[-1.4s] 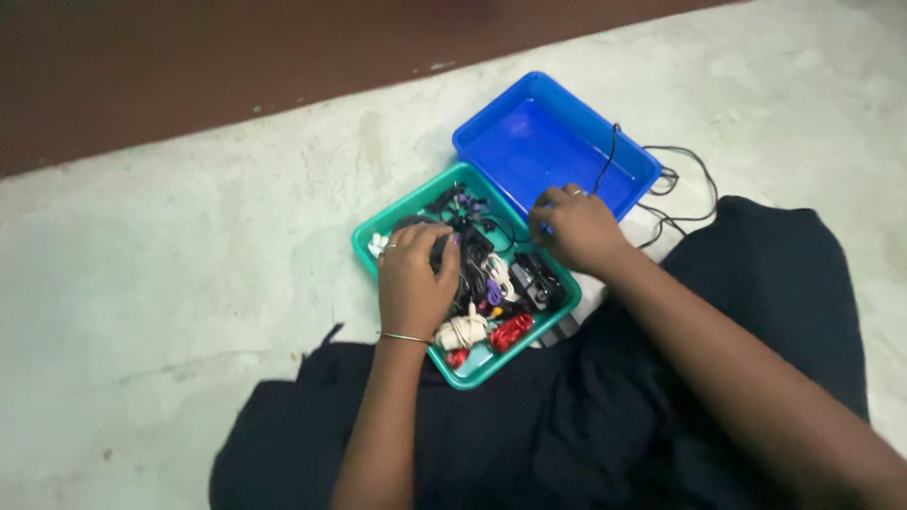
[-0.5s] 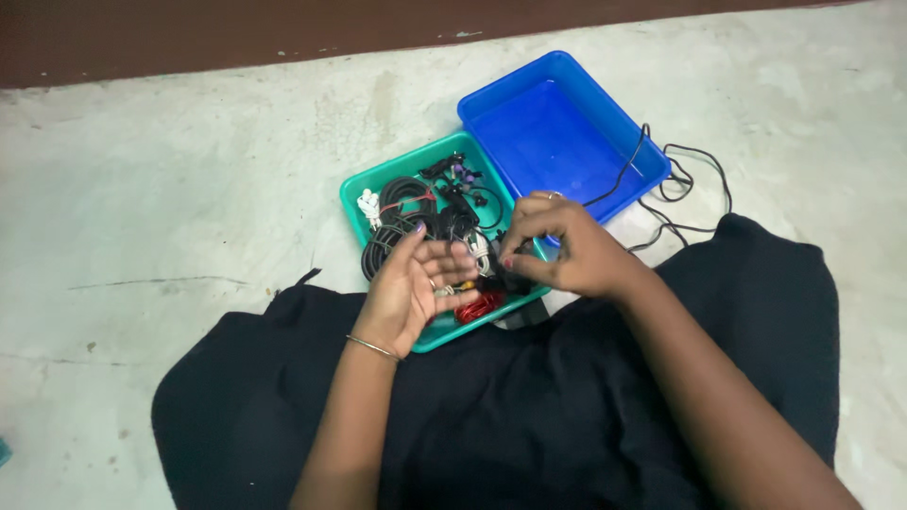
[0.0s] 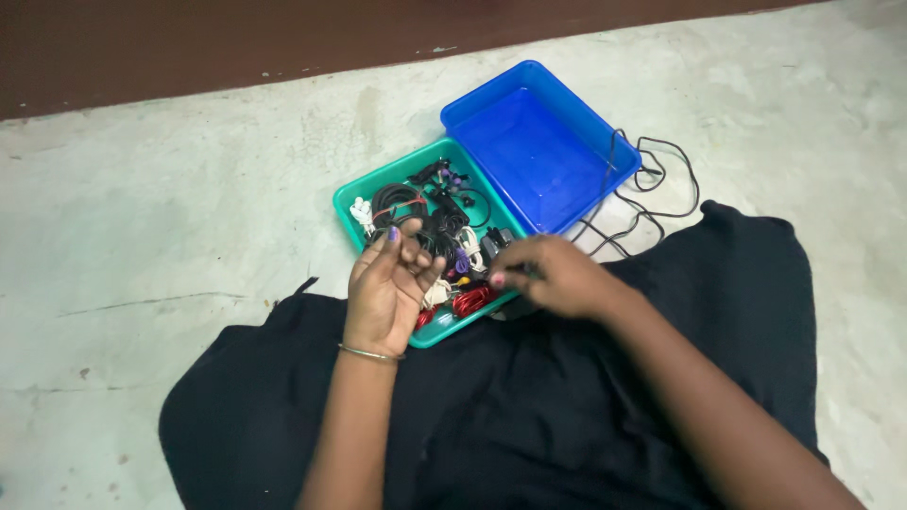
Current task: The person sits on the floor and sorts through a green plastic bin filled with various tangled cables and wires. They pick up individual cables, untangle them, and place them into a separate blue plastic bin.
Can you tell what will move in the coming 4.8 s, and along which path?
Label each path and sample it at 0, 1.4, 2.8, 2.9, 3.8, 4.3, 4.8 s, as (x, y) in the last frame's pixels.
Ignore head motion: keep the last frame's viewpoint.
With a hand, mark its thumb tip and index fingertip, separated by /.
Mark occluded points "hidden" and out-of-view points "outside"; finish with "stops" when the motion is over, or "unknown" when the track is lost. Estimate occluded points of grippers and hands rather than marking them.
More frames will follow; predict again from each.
thin black cable: (638, 184) (612, 199) (591, 202) (593, 204) (578, 230) (474, 266) (428, 243)
left hand: (392, 230)/(415, 226) (483, 268)/(502, 258) (471, 262)/(494, 249) (470, 261)/(495, 250) (424, 231)/(437, 220) (470, 273)/(490, 274) (399, 238)/(402, 220)
right hand: (492, 281)/(491, 277) (484, 225)/(481, 232) (482, 215)/(483, 223) (480, 214)/(485, 223) (469, 253)/(473, 258) (479, 233)/(480, 228) (452, 267)/(452, 271)

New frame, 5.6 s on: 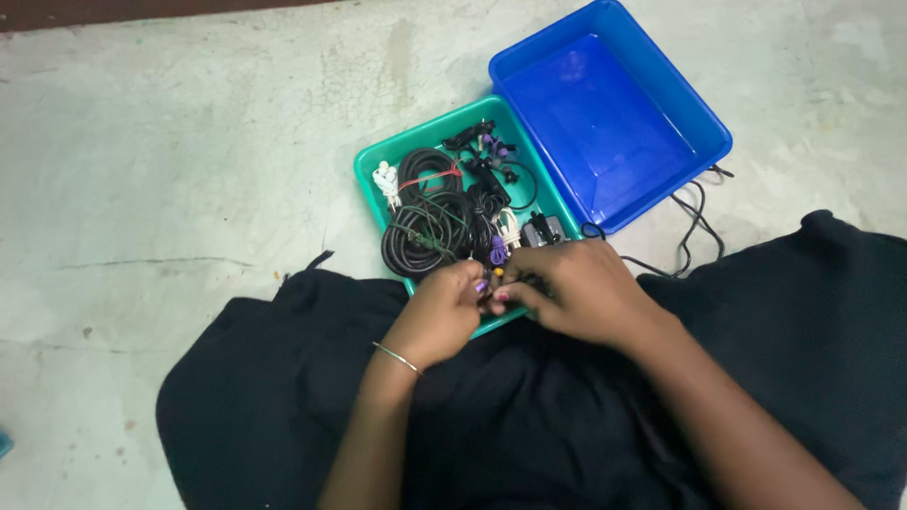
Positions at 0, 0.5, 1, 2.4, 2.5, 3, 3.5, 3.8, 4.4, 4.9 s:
thin black cable: (493, 288) (506, 278) (505, 276) (503, 246) (505, 247) (491, 262) (440, 245) (471, 247) (498, 257) (510, 264)
left hand: (483, 305)/(503, 293) (502, 290)/(525, 296) (506, 287)/(529, 290) (486, 258)/(502, 279) (491, 259)/(508, 283) (460, 243)/(483, 261) (404, 220)/(428, 220) (454, 233)/(468, 235) (497, 264)/(513, 274) (488, 253)/(511, 279)
right hand: (511, 295)/(511, 284) (523, 276)/(521, 269) (519, 274)/(521, 270) (550, 229)/(554, 227) (542, 230)/(543, 226) (509, 243)/(514, 249) (479, 298)/(488, 301) (499, 272)/(499, 274) (510, 244)/(513, 241) (521, 227)/(512, 231)

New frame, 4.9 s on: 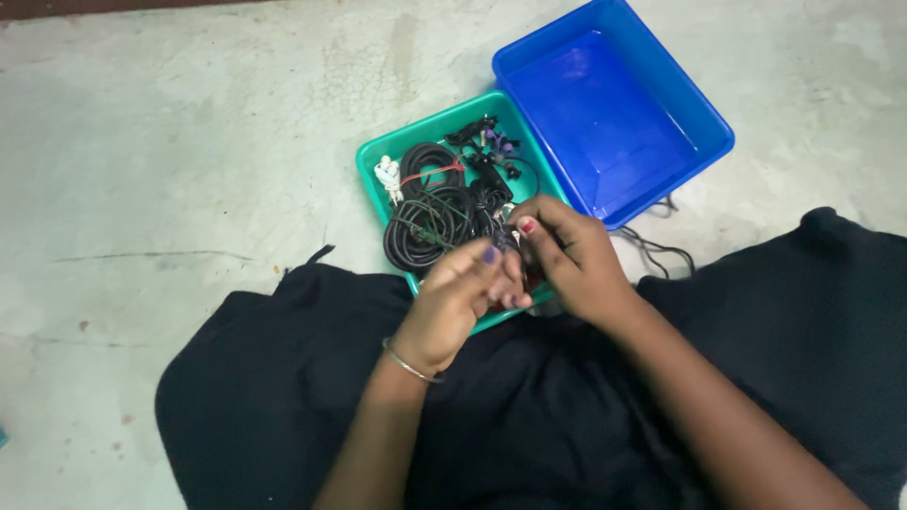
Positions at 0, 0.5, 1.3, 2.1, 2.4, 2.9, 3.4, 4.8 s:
thin black cable: (513, 261) (452, 242) (477, 212) (480, 159) (429, 215) (473, 258) (479, 252) (482, 251)
left hand: (490, 249)/(513, 276) (414, 210)/(440, 215) (453, 230)/(442, 234) (270, 206)/(302, 214) (377, 207)/(399, 228) (446, 223)/(462, 261) (434, 220)/(475, 223) (471, 253)/(469, 250)
right hand: (524, 223)/(515, 227) (481, 275)/(486, 276) (587, 237)/(585, 211) (744, 94)/(780, 63) (639, 187)/(725, 59) (474, 307)/(468, 209) (481, 276)/(495, 242) (498, 266)/(497, 260)

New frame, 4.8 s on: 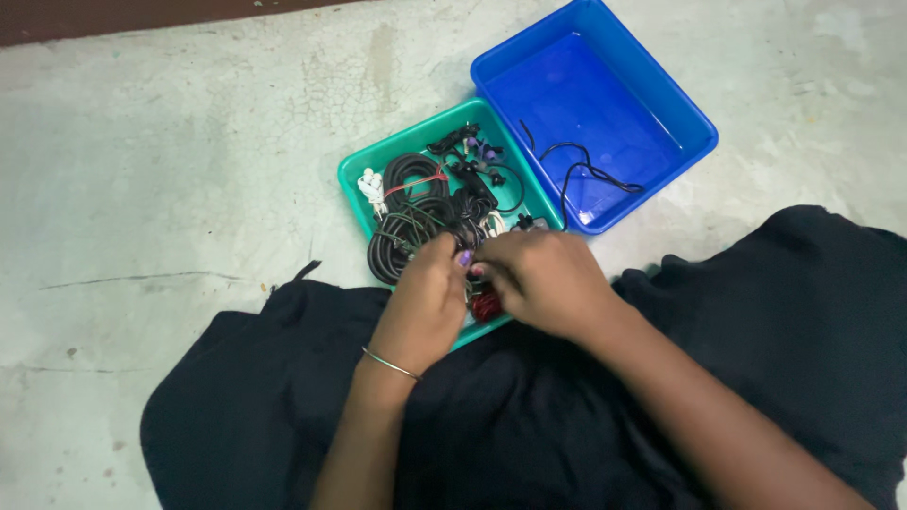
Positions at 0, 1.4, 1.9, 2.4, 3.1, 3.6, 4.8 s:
thin black cable: (471, 261) (464, 264) (458, 304) (447, 296) (477, 297) (483, 278) (470, 243)
left hand: (459, 263)/(458, 260) (451, 241)/(457, 247) (445, 245)/(490, 298) (450, 251)/(465, 283) (470, 263)/(475, 284) (454, 250)/(475, 267) (454, 224)/(440, 241)
right hand: (487, 275)/(486, 269) (472, 288)/(466, 269) (478, 313)/(467, 290) (491, 318)/(456, 302) (491, 291)/(486, 274) (492, 277)/(489, 261) (483, 272)/(487, 269)

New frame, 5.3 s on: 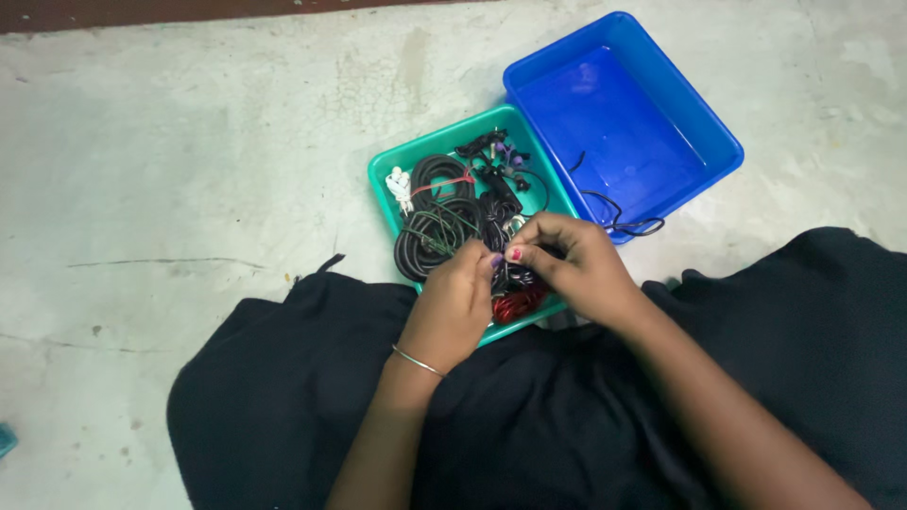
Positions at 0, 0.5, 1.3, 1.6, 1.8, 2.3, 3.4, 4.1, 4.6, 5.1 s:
thin black cable: (510, 275) (507, 272) (497, 240) (488, 248) (519, 267) (483, 247) (476, 249) (488, 264) (472, 247) (503, 267)
left hand: (495, 260)/(490, 268) (494, 279)/(506, 267) (478, 245)/(479, 226) (466, 236)/(466, 218) (503, 264)/(513, 247) (460, 241)/(458, 223) (457, 246)/(459, 227) (467, 258)/(470, 237) (453, 239)/(453, 223) (485, 264)/(492, 246)
right hand: (515, 252)/(516, 252) (516, 252)/(516, 255) (512, 265)/(508, 258) (508, 283)/(517, 278) (542, 236)/(542, 231) (486, 285)/(489, 301) (493, 289)/(491, 298) (521, 251)/(509, 264) (492, 300)/(492, 285) (525, 251)/(513, 254)

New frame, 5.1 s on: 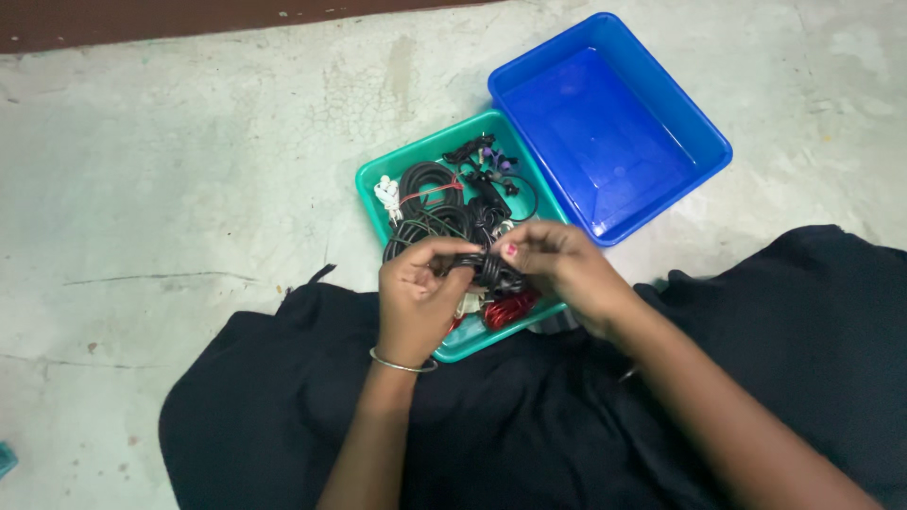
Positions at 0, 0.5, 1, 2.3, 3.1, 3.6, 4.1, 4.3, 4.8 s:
thin black cable: (489, 271) (469, 299) (475, 250) (483, 255) (476, 262) (463, 265) (491, 292) (501, 283) (467, 249)
left hand: (470, 269)/(476, 250) (462, 265)/(425, 202) (444, 250)/(442, 233) (467, 252)/(467, 229) (466, 261)/(466, 237) (454, 259)/(457, 246) (482, 277)/(490, 266) (482, 277)/(488, 259) (458, 255)/(452, 249)
right hand: (510, 253)/(499, 257) (489, 296)/(463, 302) (489, 275)/(487, 246) (479, 285)/(492, 254) (477, 301)/(488, 266) (481, 300)/(479, 261) (512, 278)/(512, 269) (508, 252)/(505, 245) (481, 296)/(478, 283)

